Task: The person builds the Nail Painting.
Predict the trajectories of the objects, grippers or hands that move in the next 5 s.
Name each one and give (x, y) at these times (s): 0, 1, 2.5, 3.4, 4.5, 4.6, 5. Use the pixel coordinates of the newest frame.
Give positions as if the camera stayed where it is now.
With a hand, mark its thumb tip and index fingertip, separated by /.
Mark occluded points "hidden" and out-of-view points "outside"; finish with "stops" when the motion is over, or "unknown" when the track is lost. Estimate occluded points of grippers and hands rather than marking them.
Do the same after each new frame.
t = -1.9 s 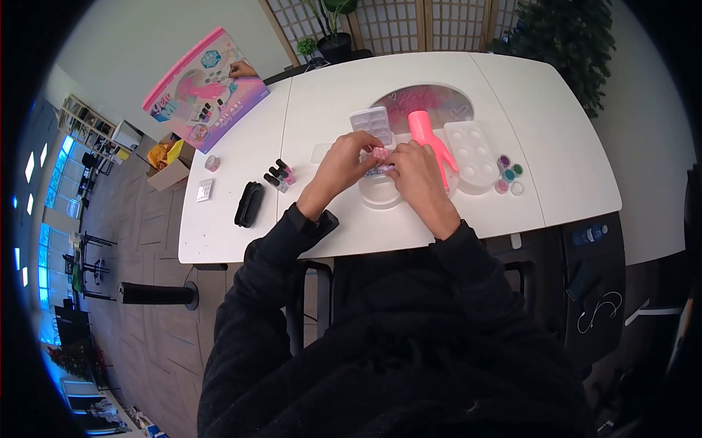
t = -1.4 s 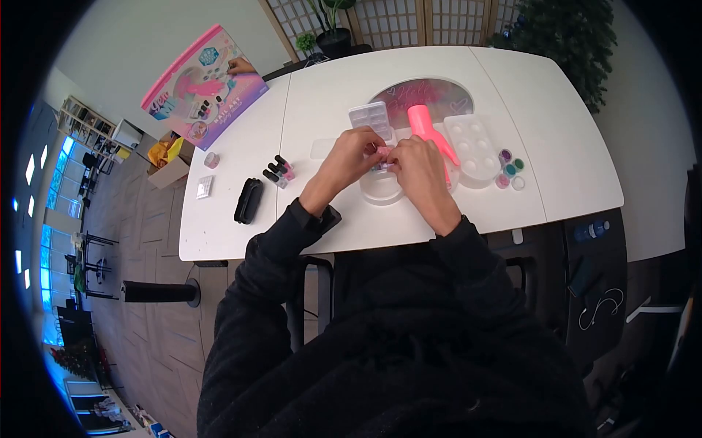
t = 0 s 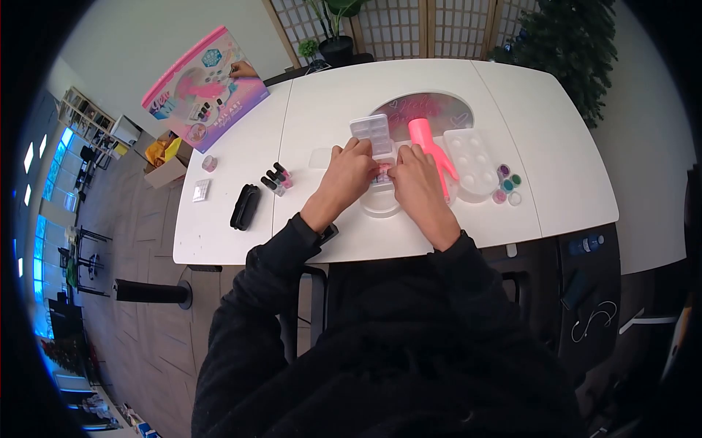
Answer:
clear plastic compartment lid: (320, 158) (332, 167) (368, 165) stops
purple nail polish bottle: hidden hidden hidden (271, 184) (358, 183) stops
left hand: (377, 171)/(378, 166) (331, 181)/(330, 156) (360, 180)/(367, 155) (261, 177)/(261, 169) (354, 185)/(360, 171) (356, 186)/(362, 171) (268, 159)/(266, 150)
right hand: (398, 172)/(394, 171) (401, 172)/(408, 169) (416, 174)/(423, 155) (416, 170)/(423, 154) stops

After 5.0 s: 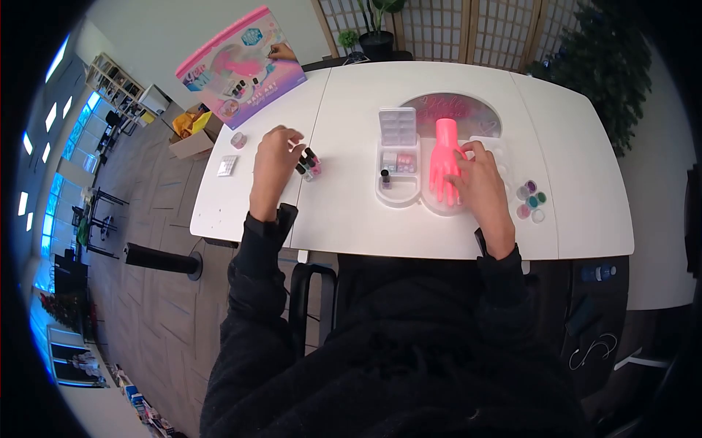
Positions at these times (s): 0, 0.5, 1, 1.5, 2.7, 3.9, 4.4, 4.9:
teal nail polish bottle: (306, 165) (301, 159) (348, 158) (397, 183) (396, 178) stops
pale glitter nail polish bottle: (304, 173) (304, 173) (304, 173) (304, 173) hidden (406, 173) stops
pink nail polish bottle: (314, 166) (314, 166) (314, 166) (314, 166) (330, 157) (335, 166) stops
left hand: (301, 143)/(299, 134) (298, 152)/(297, 148) (335, 141)/(337, 136) (395, 178)/(401, 169) (328, 150)/(331, 140) (406, 178)/(412, 162) (401, 175)/(410, 153) (311, 164)/(317, 150)

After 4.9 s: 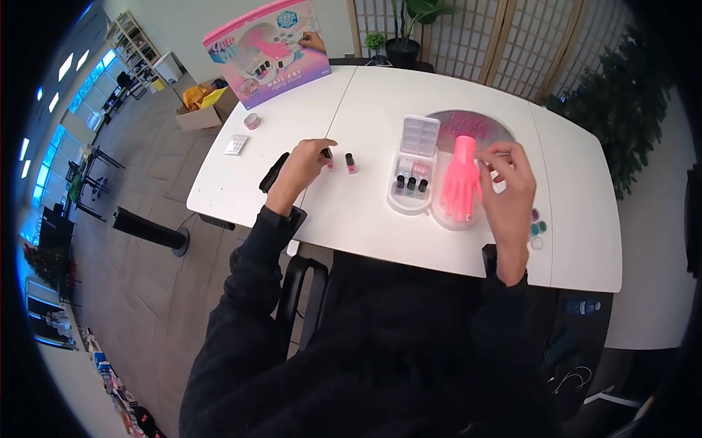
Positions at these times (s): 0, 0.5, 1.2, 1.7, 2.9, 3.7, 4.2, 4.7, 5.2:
pink nail polish bottle: (351, 164) (351, 164) (355, 186) (407, 192) (417, 194) hidden hidden hidden (410, 185)
pink nail polish bottle: (328, 159) (333, 167) (349, 187) (403, 186) (408, 192) (404, 187) stops
purple glitter pot: (534, 214) (534, 214) (534, 214) (534, 214) (534, 214) (534, 214) (534, 214) (516, 193) (495, 171)
left hand: (327, 158)/(335, 145) (337, 162)/(347, 139) (361, 173)/(360, 169) (409, 199)/(414, 185) (409, 181)/(415, 166) (448, 206)/(463, 189) (463, 205)/(469, 181) (463, 203)/(474, 174) (466, 207)/(473, 175)
right hand: (483, 161)/(479, 150) (467, 171)/(466, 162) (432, 192)/(431, 180) (425, 203)/(423, 180) (421, 199)/(428, 185) (478, 212)/(483, 194) (486, 212)/(484, 197) (530, 211)/(537, 200) (492, 172)/(498, 163)

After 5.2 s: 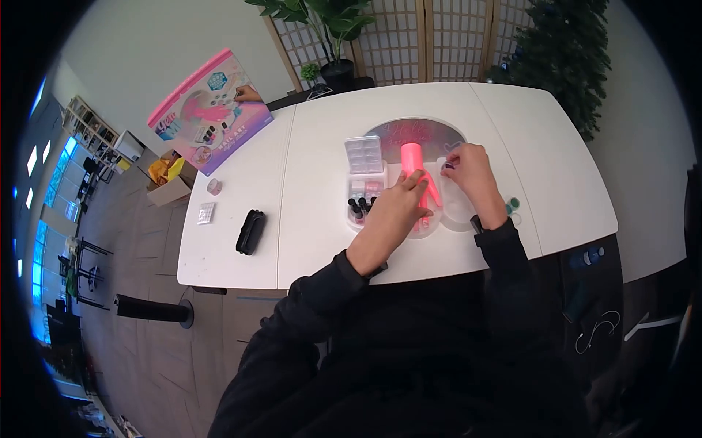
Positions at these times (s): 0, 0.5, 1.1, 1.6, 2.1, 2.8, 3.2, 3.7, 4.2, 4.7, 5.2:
green glitter pot: (513, 203) (513, 203) (501, 184) (489, 169) (469, 170) stops
silver glitter pot: (497, 201) (497, 201) (497, 201) (497, 201) (497, 201) (497, 201) (497, 202) (469, 186) (452, 188) stops
teal glitter pot: (508, 208) (508, 208) (508, 208) (508, 208) (508, 208) (508, 208) (508, 208) (508, 208) (508, 208) (505, 204) (474, 187)
left hand: (428, 212)/(425, 179) (425, 212)/(426, 180) (425, 212)/(427, 181) (426, 212)/(428, 181) (426, 214)/(427, 179) (422, 200)/(427, 183) (419, 178)/(420, 171) (422, 183)/(425, 173) (423, 186)/(428, 177) stops
right hand: (447, 168)/(450, 157) (448, 171)/(448, 158) (511, 192)/(516, 187) (484, 169)/(487, 158) (467, 172)/(468, 161) (513, 201)/(514, 193) (500, 201)/(501, 190) (469, 187)/(472, 173) (453, 192)/(456, 181) (503, 204)/(507, 196) (471, 189)/(472, 177)

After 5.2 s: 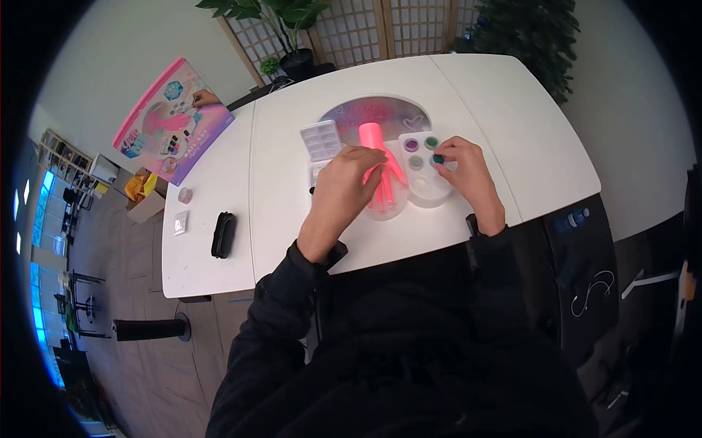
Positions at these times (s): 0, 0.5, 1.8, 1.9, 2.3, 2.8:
white glitter pot: (487, 189) (487, 189) (487, 189) (487, 189) (488, 186) (474, 182)
left hand: (377, 168)/(383, 156) (379, 168)/(386, 156) (379, 172)/(385, 161) (382, 173)/(386, 163) (374, 167)/(378, 158) (325, 157)/(332, 146)
right hand: (437, 161)/(436, 148) (443, 166)/(442, 155) (421, 184)/(416, 173) (422, 183)/(417, 175) (488, 185)/(491, 174) (479, 184)/(478, 167)

